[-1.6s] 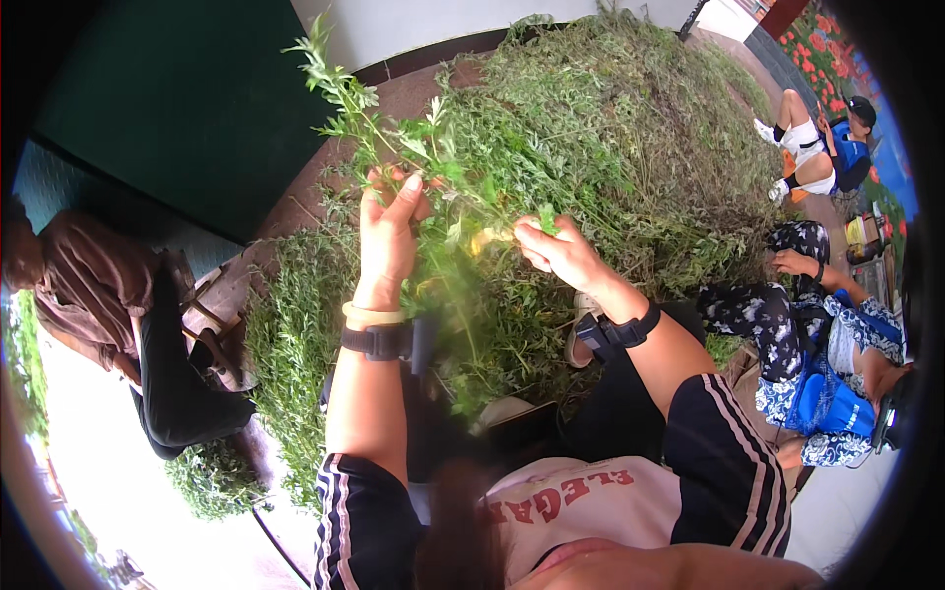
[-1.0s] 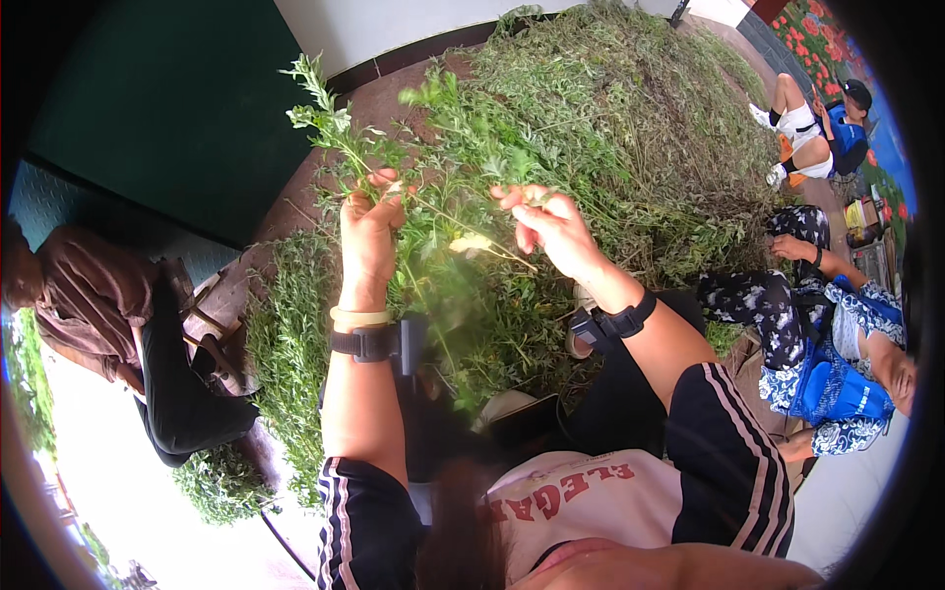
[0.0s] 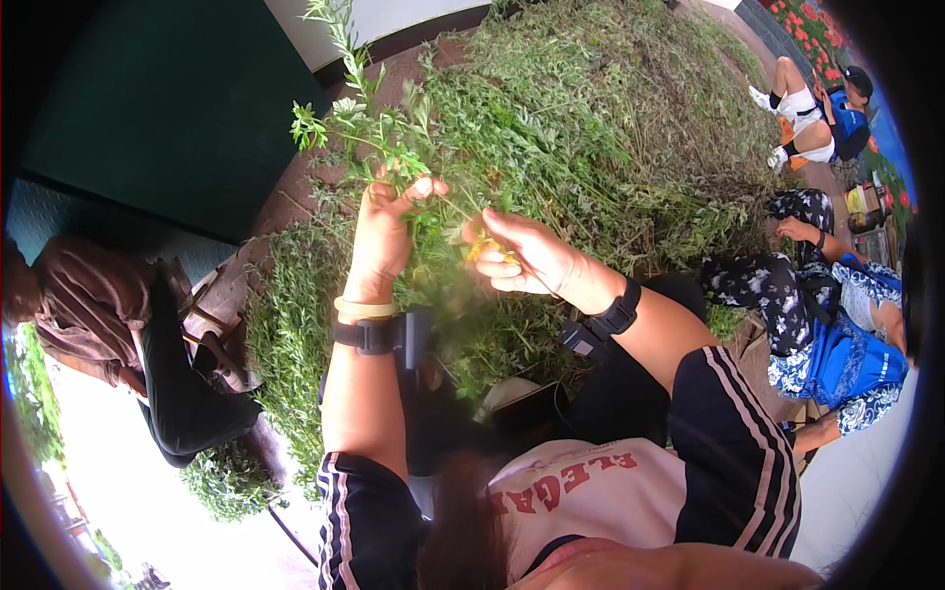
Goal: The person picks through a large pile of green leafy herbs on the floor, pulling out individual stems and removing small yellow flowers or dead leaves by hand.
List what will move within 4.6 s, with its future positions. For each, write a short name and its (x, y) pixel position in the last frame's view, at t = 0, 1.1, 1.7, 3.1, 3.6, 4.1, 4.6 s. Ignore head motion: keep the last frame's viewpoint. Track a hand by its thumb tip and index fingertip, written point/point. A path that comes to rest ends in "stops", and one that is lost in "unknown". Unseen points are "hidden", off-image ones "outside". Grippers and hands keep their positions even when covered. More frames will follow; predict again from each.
bunch of leafy green herb sprigs: (406, 162) (423, 171) (351, 172) (385, 162) (386, 162) (419, 146) (426, 160)
left hand: (429, 177)/(423, 165) (438, 182)/(434, 168) (359, 175)/(347, 167) (403, 162)/(401, 155) (349, 155)/(381, 136) (420, 161)/(455, 147) (421, 174)/(426, 171)
right hand: (493, 205)/(474, 234) (497, 216)/(504, 241) (534, 271)/(533, 258) (482, 223)/(473, 240) (513, 179)/(506, 191) (466, 215)/(464, 210) (486, 192)/(489, 199)

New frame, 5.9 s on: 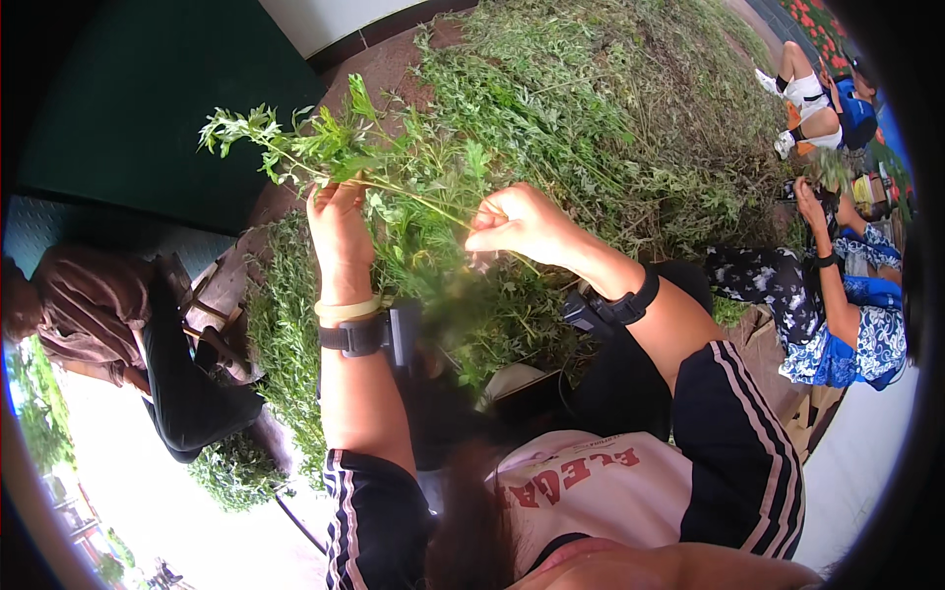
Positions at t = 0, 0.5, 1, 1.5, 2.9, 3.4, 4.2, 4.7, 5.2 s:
bunch of leafy green herb sprigs: (362, 177) (351, 169) (373, 158) (385, 158) (366, 161) (377, 151) (382, 158) (418, 126) (423, 145)
left hand: (351, 166)/(353, 161) (311, 170)/(312, 166) (309, 163)/(311, 161) (362, 156)/(363, 167) (321, 158)/(321, 161) (381, 161)/(378, 163) (385, 147)/(385, 146) (466, 200)/(446, 205) (449, 173)/(432, 169)
right hand: (476, 241)/(491, 232) (488, 233)/(525, 220) (491, 194)/(497, 202) (477, 219)/(477, 217) (504, 205)/(499, 226) (491, 211)/(481, 226) (489, 209)/(482, 225) (504, 190)/(496, 199) (509, 190)/(518, 196)

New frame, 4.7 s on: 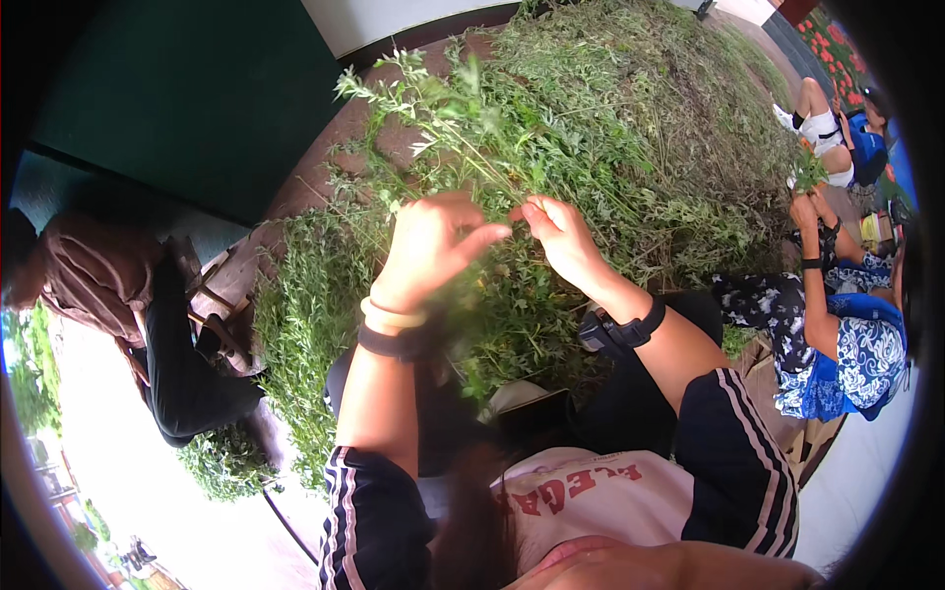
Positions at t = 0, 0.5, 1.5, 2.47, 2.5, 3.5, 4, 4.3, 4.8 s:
bunch of leafy green herb sprigs: (450, 136) (453, 155) (457, 127) (413, 124) (411, 125) (460, 90) (106, 213) (244, 338) (317, 406)
left hand: (493, 212)/(473, 215) (477, 184)/(460, 179) (429, 181)/(413, 193) (455, 167)/(451, 156) (455, 167)/(451, 156) (517, 199)/(520, 186) (232, 289)/(235, 283) (283, 434)/(288, 436) (353, 460)/(351, 464)
right hand: (528, 206)/(519, 214) (532, 207)/(539, 213) (558, 187)/(551, 211) (521, 227)/(504, 227) (519, 229)/(503, 226) (526, 211)/(514, 223) (489, 235)/(474, 224) (467, 250)/(453, 244) (479, 260)/(470, 253)

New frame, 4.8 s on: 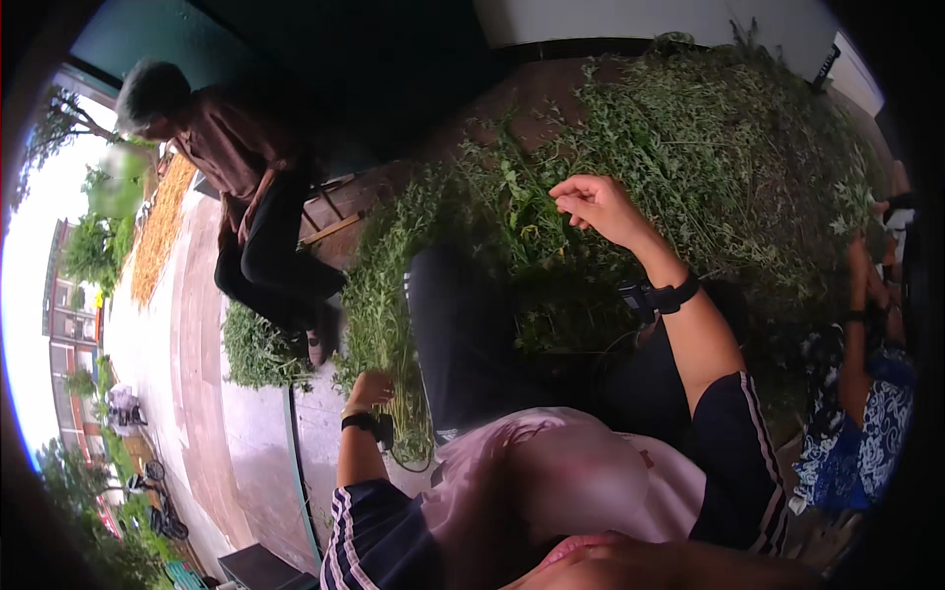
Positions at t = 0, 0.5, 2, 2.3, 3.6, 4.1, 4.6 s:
long branching herb stalks: hidden hidden (668, 118) (589, 126) (434, 99) (494, 90) (500, 103)
left hand: (390, 376)/(386, 381) (479, 177)/(480, 156) (576, 139)/(585, 135) (554, 109)/(556, 101) (445, 92)/(445, 104) (520, 108)/(518, 111) (519, 114)/(521, 117)
right hand: (562, 195)/(556, 192) (626, 260)/(627, 264) (674, 155)/(672, 165) (620, 179)/(620, 189) (597, 178)/(588, 165) (579, 175)/(578, 173) (582, 181)/(578, 146)

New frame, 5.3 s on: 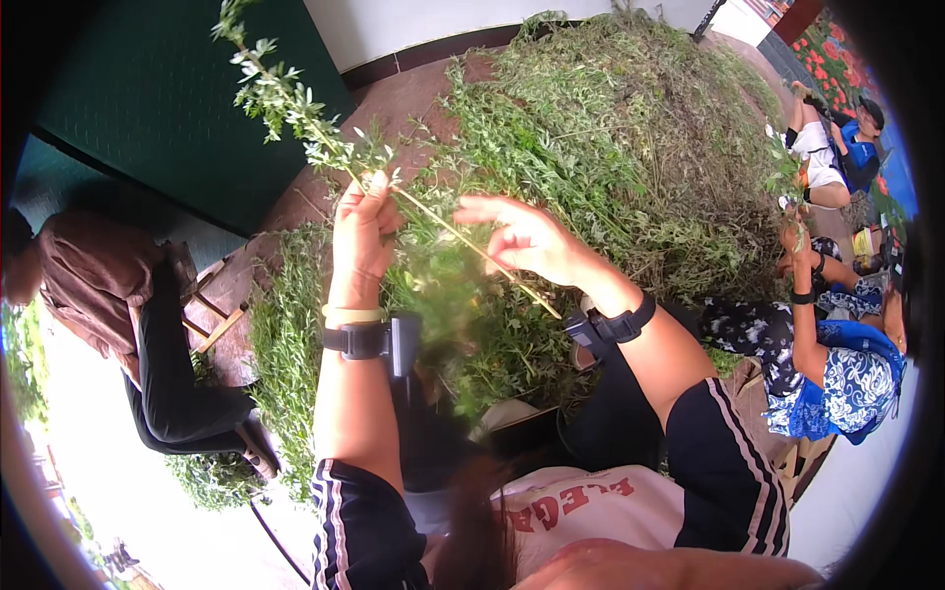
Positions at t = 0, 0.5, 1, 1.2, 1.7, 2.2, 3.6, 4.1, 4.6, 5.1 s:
long branching herb stalks: (366, 173) (319, 175) (322, 174) (360, 174) (355, 174) (339, 177) (313, 185) (335, 191) (355, 179) (370, 184)
left hand: (381, 171)/(381, 175) (322, 166)/(328, 162) (334, 164)/(337, 169) (368, 165)/(370, 173) (361, 169)/(365, 167) (341, 169)/(345, 165) (312, 171)/(316, 179) (339, 171)/(343, 183) (356, 167)/(359, 180) (367, 167)/(377, 175)
right hand: (498, 254)/(469, 204) (511, 287)/(494, 264) (482, 294)/(476, 289) (478, 269)/(461, 240) (482, 270)/(475, 261) (487, 299)/(477, 306) (500, 212)/(487, 204) (536, 254)/(523, 258) (494, 237)/(479, 219) (473, 242)/(472, 249)

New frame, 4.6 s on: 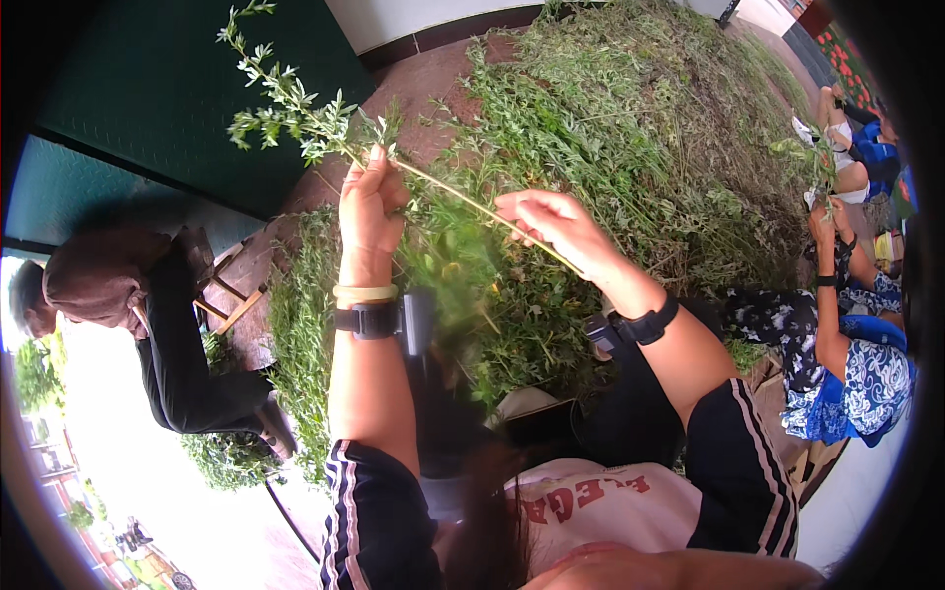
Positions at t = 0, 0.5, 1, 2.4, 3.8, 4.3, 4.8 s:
long branching herb stalks: (376, 156) (392, 160) (416, 165) (398, 145) (206, 367) (328, 409) hidden
left hand: (378, 145)/(381, 158) (389, 143)/(400, 151) (417, 149)/(429, 152) (392, 142)/(413, 132) (233, 396)/(231, 395) (356, 441)/(349, 440) (353, 392)/(335, 355)
right hand: (519, 215)/(504, 197) (498, 220)/(497, 228) (490, 240)/(487, 206) (505, 224)/(489, 217) (520, 204)/(515, 174) (541, 233)/(536, 214) (628, 235)/(633, 236)

